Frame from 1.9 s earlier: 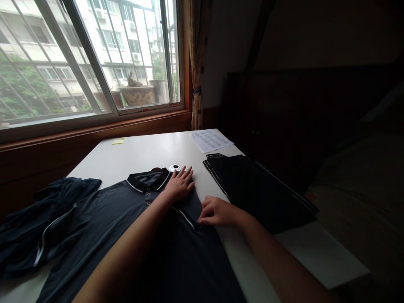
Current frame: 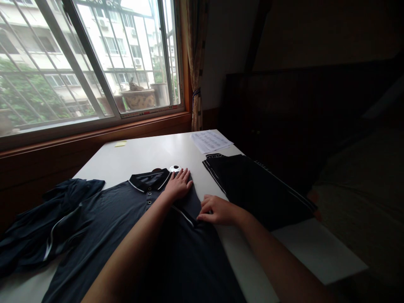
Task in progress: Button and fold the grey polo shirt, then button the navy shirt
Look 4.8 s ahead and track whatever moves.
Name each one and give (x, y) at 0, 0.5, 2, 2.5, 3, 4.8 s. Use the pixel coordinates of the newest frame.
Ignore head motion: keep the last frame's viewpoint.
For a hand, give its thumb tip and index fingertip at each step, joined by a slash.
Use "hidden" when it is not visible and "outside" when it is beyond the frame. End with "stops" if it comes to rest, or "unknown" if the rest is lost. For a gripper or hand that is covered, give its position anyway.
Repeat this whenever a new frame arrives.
grey polo shirt: (145, 246) (145, 246) (145, 246) (145, 246) (154, 244) (162, 251)
right hand: (198, 220)/(199, 223) (198, 220)/(201, 223) (196, 215)/(198, 218) (196, 214)/(199, 217) (200, 209)/(207, 214) (205, 204)/(212, 210)

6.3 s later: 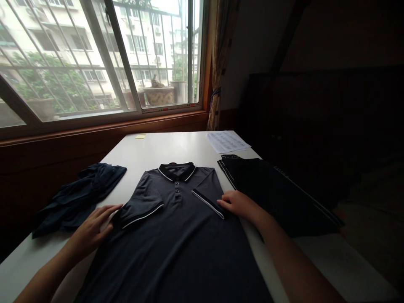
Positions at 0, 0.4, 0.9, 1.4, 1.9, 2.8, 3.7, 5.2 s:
left hand: (114, 222)/(123, 205) (119, 216)/(124, 208) (112, 217)/(115, 215) (112, 219)/(118, 220) (124, 232)/(136, 216) (120, 232)/(133, 221) (122, 227)/(133, 218) (154, 186)/(153, 176)
right hand: (218, 201)/(226, 208) (192, 204)/(194, 206) (145, 192)/(143, 186) (137, 190)/(140, 180) (136, 191)/(140, 180) (145, 184)/(147, 174) (163, 224)/(157, 207) (214, 211)/(212, 198)

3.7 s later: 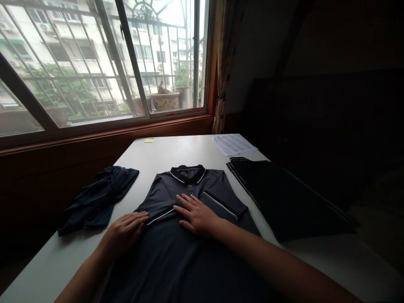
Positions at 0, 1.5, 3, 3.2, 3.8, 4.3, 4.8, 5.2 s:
left hand: (142, 227)/(151, 218) (167, 188)/(164, 178) unknown
right hand: (180, 224)/(173, 207) (228, 212)/(225, 200) unknown

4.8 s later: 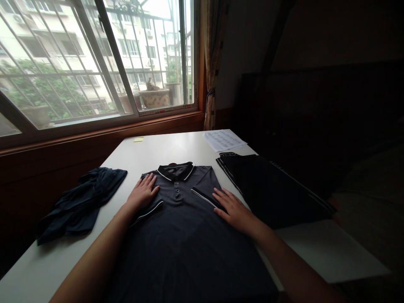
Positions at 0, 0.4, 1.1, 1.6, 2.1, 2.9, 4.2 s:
grey polo shirt: (182, 242) (182, 242) (182, 242) (182, 242) (182, 242) (182, 242) (187, 228)

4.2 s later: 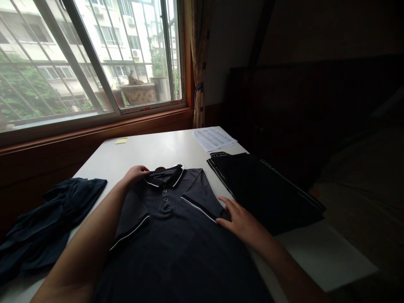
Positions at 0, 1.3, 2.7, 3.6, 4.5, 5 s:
grey polo shirt: (177, 248) (173, 223) (195, 231) (182, 224) (174, 221) (177, 232)
left hand: (149, 173)/(149, 173) (108, 173)/(109, 169) (118, 284)/(124, 287) (94, 187)/(95, 186) (60, 285)/(79, 265) (57, 296)/(73, 282)
right hand: (220, 218)/(217, 199) (203, 174)/(202, 163) (238, 170)/(239, 164) (235, 163)/(231, 158) (244, 287)/(234, 275) (282, 291)/(276, 295)

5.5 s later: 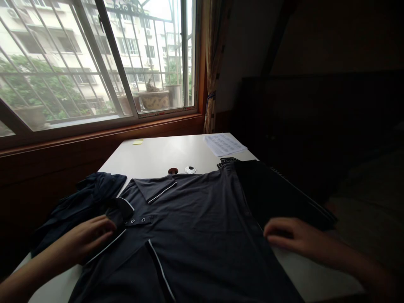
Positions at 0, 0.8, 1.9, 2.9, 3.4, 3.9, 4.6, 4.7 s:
grey polo shirt: (189, 231) (193, 222) (185, 214) (183, 217) stops
right hand: (270, 239)/(266, 241) (237, 161)/(236, 161) (223, 156)/(223, 154) (178, 178)/(179, 170) (201, 174)/(200, 167) (241, 199)/(239, 201) (266, 261)/(265, 261) (269, 260)/(270, 264)

